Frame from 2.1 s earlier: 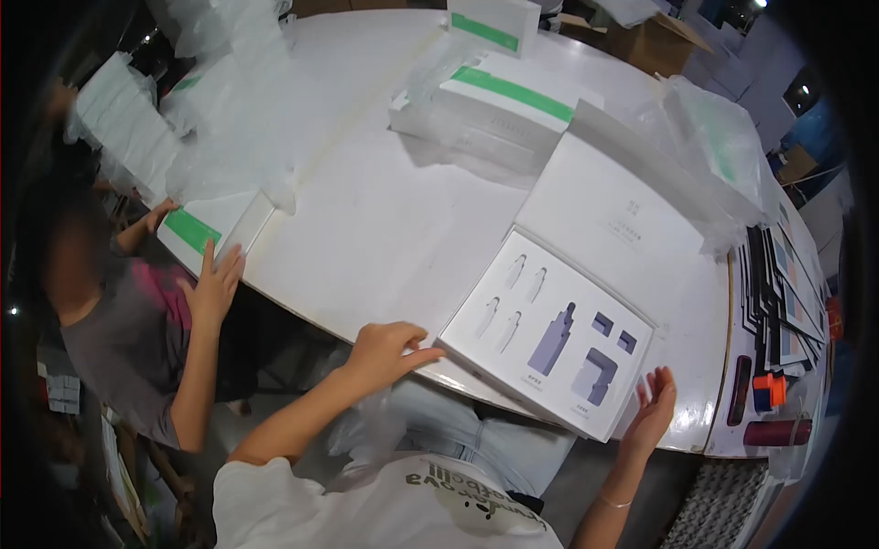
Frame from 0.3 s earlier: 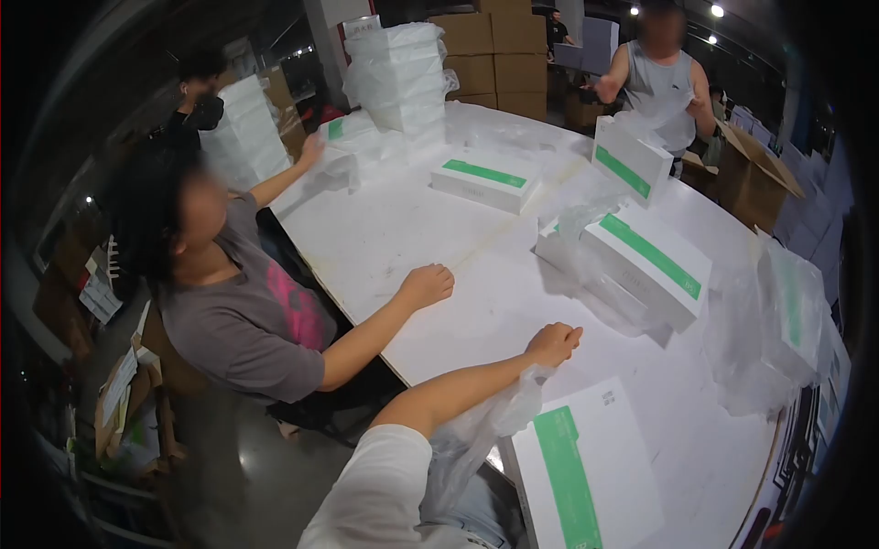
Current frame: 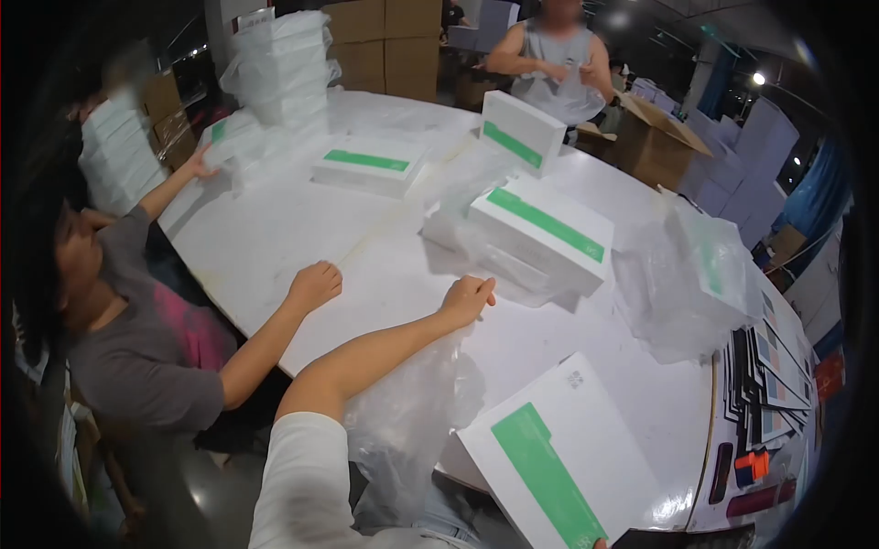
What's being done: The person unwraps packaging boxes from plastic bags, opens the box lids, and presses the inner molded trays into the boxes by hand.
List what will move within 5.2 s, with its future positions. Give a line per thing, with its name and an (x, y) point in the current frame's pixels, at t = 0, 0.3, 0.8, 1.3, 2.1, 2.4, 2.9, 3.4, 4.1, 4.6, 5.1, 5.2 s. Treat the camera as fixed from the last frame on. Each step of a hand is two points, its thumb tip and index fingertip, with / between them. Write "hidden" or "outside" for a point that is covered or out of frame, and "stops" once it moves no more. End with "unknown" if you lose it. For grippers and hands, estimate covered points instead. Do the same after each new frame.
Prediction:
white box with green stripe: (556, 460) (548, 432) (589, 278) (573, 230) (576, 213) stops
translucent plastic bag: (405, 419) (478, 341) (543, 178) (495, 201) stops
white box with green stripe: (707, 261) (707, 261) (707, 261) (707, 261) (707, 261) (707, 261) (707, 261) (707, 261) (707, 261) (716, 292) (609, 393) (556, 427)
translucent plastic bag: (703, 268) (703, 268) (703, 268) (703, 268) (703, 268) (703, 268) (703, 268) (703, 268) (703, 268) (714, 298) (609, 399) (555, 433)
left hand: (495, 282)/(490, 307) (569, 224)/(562, 251) (486, 128)/(493, 151) (503, 302)/(492, 280) (540, 280)/(513, 256) (538, 275)/(512, 254) (538, 360)/(536, 333) (544, 359)/(538, 333) (544, 358)/(538, 329) (546, 358)/(540, 331) (512, 352)/(515, 351) (465, 380)/(474, 380)
right hand: (604, 538)/(604, 525) (591, 526)/(575, 513) (637, 342)/(639, 333) (625, 292)/(612, 289) (581, 402)/(581, 399) (583, 401)/(583, 398) (711, 438)/(713, 411) outside (692, 291)/(697, 267) (693, 338)/(694, 339) (512, 443)/(514, 440) (442, 478)/(444, 469)

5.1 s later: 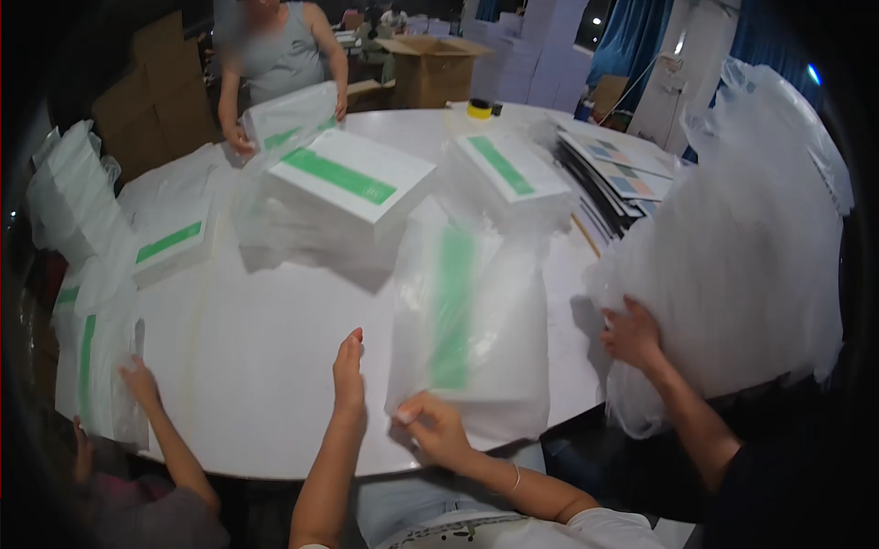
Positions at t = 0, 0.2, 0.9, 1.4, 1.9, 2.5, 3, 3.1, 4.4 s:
white box with green stripe: (474, 316) (441, 377) (443, 384) (440, 404) (417, 387) (361, 407) (380, 389) (380, 390) (406, 396)
translucent plastic bag: (474, 323) (442, 383) (449, 384) (451, 398) (451, 374) (559, 387) (550, 479) stops
left hand: (352, 341)/(361, 334) (331, 389)/(345, 382) (390, 492)/(356, 459) (401, 494)/(394, 480) (344, 467)/(349, 463) (285, 418)/(293, 408) (284, 380)/(269, 366) (284, 402)/(270, 388) (252, 443)/(290, 407)
right hand: (404, 418)/(402, 415) (371, 483)/(366, 475) (505, 452)/(499, 442) (525, 454)/(512, 452) (563, 398)/(552, 391) (634, 396)/(626, 387) (604, 440)/(618, 417) (561, 436)/(570, 409) (533, 444)/(535, 424)

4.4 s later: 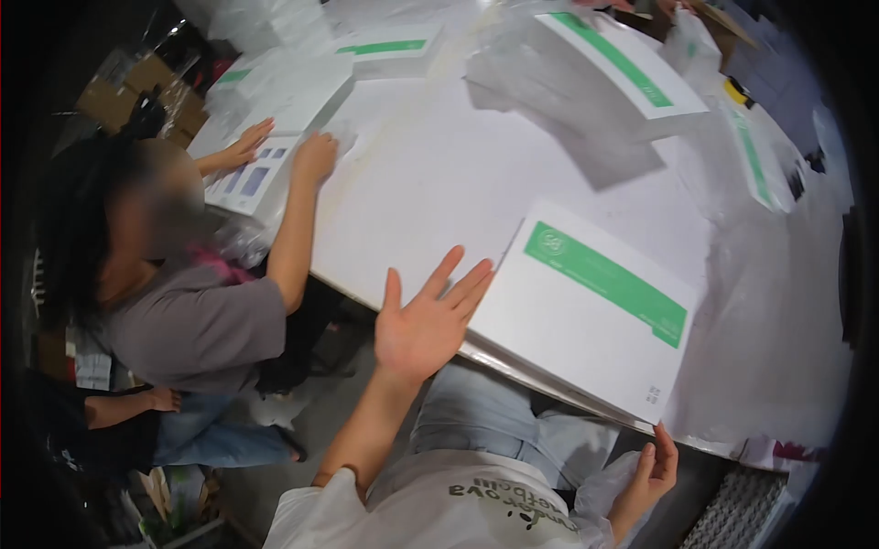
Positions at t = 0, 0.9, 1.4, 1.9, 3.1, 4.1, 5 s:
white box with green stripe: (588, 313) (594, 326) (642, 340) (627, 305) (590, 320) (594, 310) (570, 335)
translucent plastic bag: (611, 480) (611, 480) (611, 480) (611, 480) (604, 492) (686, 406) (612, 533)
left hand: (396, 267)/(468, 251) (501, 394)/(499, 352) (671, 303)/(682, 275) (608, 231)/(579, 203) (482, 313)/(475, 297) (515, 267)/(523, 243) (465, 281)/(479, 288)
right hand: (649, 445)/(663, 427) (643, 430)/(670, 406) (592, 467)/(641, 431) (675, 435)/(695, 424) (634, 433)/(669, 421) (700, 273)/(724, 245) (661, 493)/(666, 486)

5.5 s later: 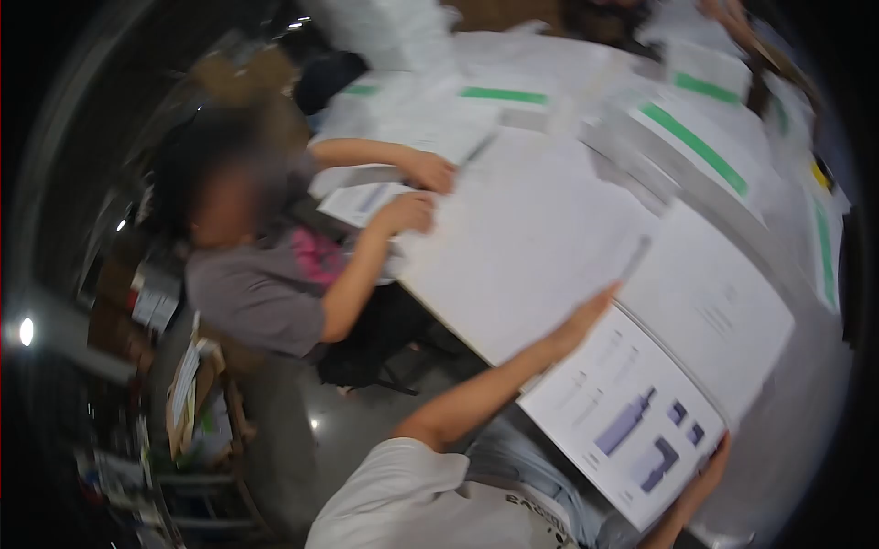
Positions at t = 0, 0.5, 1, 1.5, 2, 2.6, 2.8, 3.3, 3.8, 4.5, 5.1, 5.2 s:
white box with green stripe: (632, 405) (630, 414) (615, 425) (613, 435) (645, 404) (641, 443) (651, 427) (657, 426) (654, 426) (645, 414) (645, 419) (644, 427)
left hand: (607, 298)/(622, 286) (612, 286)/(618, 313) (605, 305)/(605, 336) (592, 373)/(589, 343) (584, 408)/(573, 359) (601, 389)/(595, 344) (618, 366)/(606, 332) (617, 319)/(630, 322) (642, 299)/(650, 317) (641, 298)/(656, 318) (629, 300)/(641, 313) (624, 302)/(637, 313)
right hand: (716, 446)/(723, 430) (732, 433)/(732, 419) (729, 435)/(728, 421) (686, 493)/(692, 477) (659, 503)/(693, 480) (675, 487)/(715, 466) (683, 470)/(721, 450) (683, 476)/(728, 446) (684, 474)/(728, 446) (683, 466)/(714, 448) (680, 475)/(718, 442) (683, 476)/(722, 442)

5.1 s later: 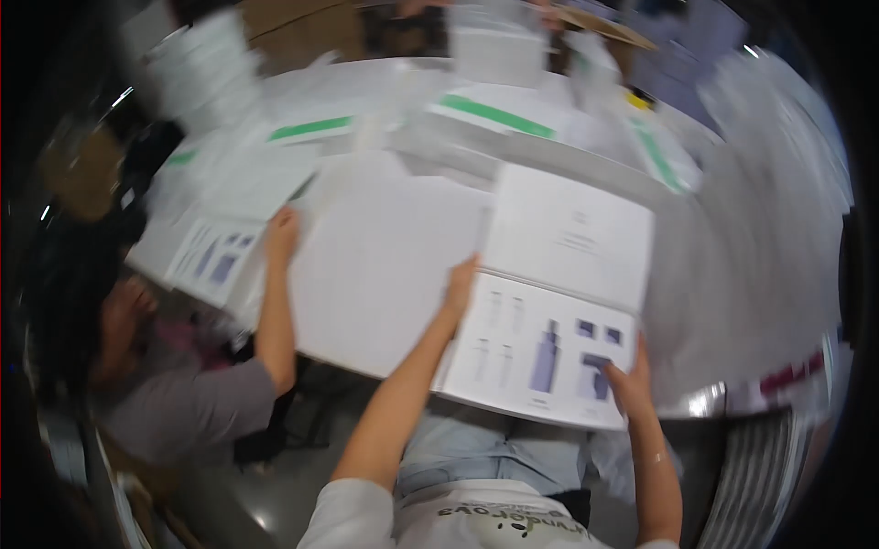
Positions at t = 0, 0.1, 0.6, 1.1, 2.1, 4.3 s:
white box with green stripe: (543, 343) (546, 350) (549, 352) (550, 354) (543, 355) (529, 325)
left hand: (476, 256)/(492, 264) (471, 259)/(487, 265) (465, 261)/(482, 270) (470, 262)/(483, 274) (465, 251)/(485, 275) (469, 268)/(433, 229)
right hand: (607, 367)/(623, 326) (610, 367)/(627, 324) (612, 370)/(633, 324) (610, 369)/(634, 325) (610, 368)/(627, 324) (585, 337)/(615, 304)

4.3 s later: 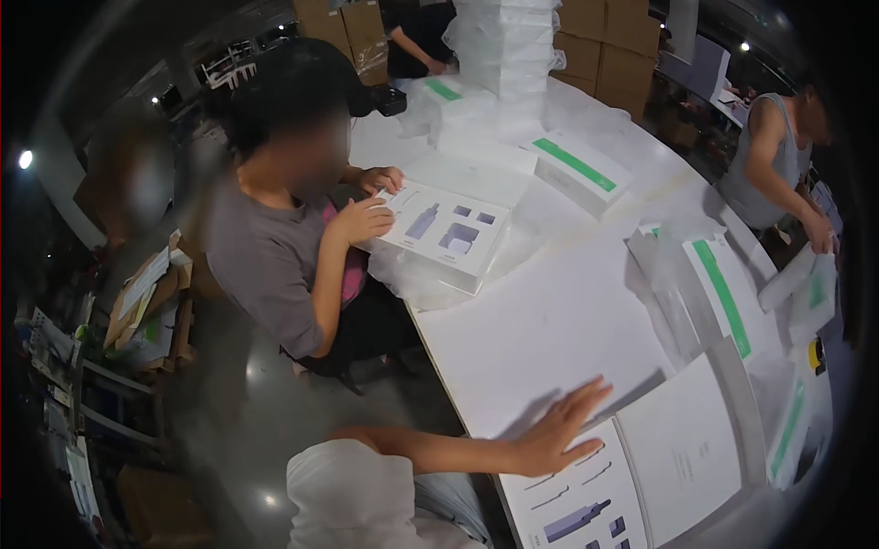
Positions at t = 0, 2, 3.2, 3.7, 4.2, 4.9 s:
white box with green stripe: (584, 501) (579, 511) (587, 510) (593, 510) (564, 516) (604, 503)
left hand: (597, 442)/(606, 387) outside (587, 453)/(597, 413) (584, 456)/(602, 414) unknown
right hand: outside/(642, 543) outside outside stops

